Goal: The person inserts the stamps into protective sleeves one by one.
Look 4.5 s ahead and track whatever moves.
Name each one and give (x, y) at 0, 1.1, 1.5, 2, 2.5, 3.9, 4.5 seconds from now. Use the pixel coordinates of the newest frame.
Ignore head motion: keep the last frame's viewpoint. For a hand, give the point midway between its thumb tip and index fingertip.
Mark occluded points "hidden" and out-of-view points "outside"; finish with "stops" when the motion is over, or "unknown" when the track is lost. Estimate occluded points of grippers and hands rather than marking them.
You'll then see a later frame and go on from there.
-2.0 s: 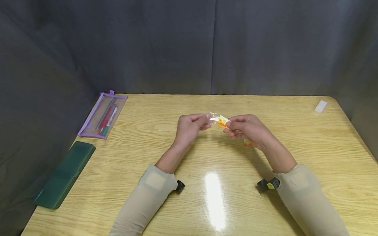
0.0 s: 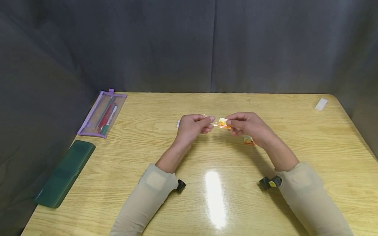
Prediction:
yellow-orange stamp: (224, 123) (220, 120) (219, 120) (219, 121) (219, 121) (223, 119) (222, 113)
clear plastic sleeve: (212, 121) (217, 120) (217, 120) (217, 121) (218, 121) (224, 119) (222, 113)
left hand: (213, 120) (213, 118) (214, 118) (215, 120) (216, 120) (218, 118) (215, 112)
right hand: (225, 121) (225, 120) (223, 120) (222, 121) (222, 122) (229, 118) (231, 113)

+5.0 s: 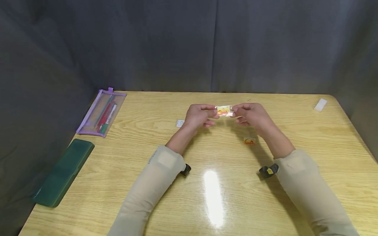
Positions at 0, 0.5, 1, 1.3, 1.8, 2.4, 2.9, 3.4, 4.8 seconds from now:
yellow-orange stamp: (223, 111) (225, 114) (224, 117) (223, 120) (224, 121) stops
clear plastic sleeve: (224, 111) (226, 114) (224, 117) (224, 120) (224, 121) stops
left hand: (216, 111) (218, 113) (217, 117) (216, 119) (215, 121) (215, 117) (221, 109) (229, 116) (241, 123)
right hand: (231, 111) (232, 113) (230, 116) (229, 119) (228, 120) (233, 116) (247, 117) (254, 127) (250, 139)

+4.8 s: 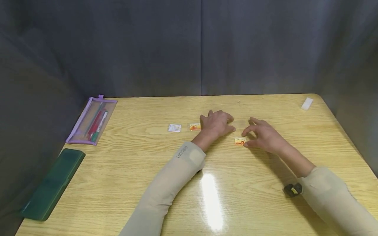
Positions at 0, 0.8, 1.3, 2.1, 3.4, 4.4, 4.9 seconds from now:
yellow-orange stamp: (240, 141) (245, 133) (239, 121) (232, 115) (223, 117) (219, 121) (217, 120)
clear plastic sleeve: hidden hidden (217, 116) (201, 117) (201, 120) stops
left hand: (232, 124) (226, 122) (215, 116) (200, 115) (198, 119) stops
right hand: (241, 140) (246, 133) (239, 124) (232, 116) (224, 116) (220, 120) (218, 120)

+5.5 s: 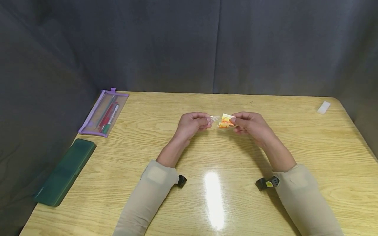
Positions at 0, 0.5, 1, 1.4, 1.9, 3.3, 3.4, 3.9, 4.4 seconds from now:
yellow-orange stamp: (228, 119) (228, 118) (229, 120) (230, 121) (228, 123) (229, 122) (229, 122) (229, 127) (228, 127)

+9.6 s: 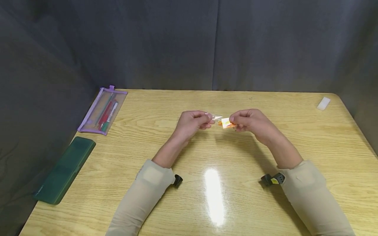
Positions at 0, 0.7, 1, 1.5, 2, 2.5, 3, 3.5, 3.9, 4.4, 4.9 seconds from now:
yellow-orange stamp: (228, 123) (227, 125) (228, 122) (228, 116) (228, 113) (228, 110) (225, 115) (224, 119) stops
right hand: (230, 121) (227, 123) (228, 120) (228, 115) (229, 112) (228, 111) (226, 114) (226, 119) stops

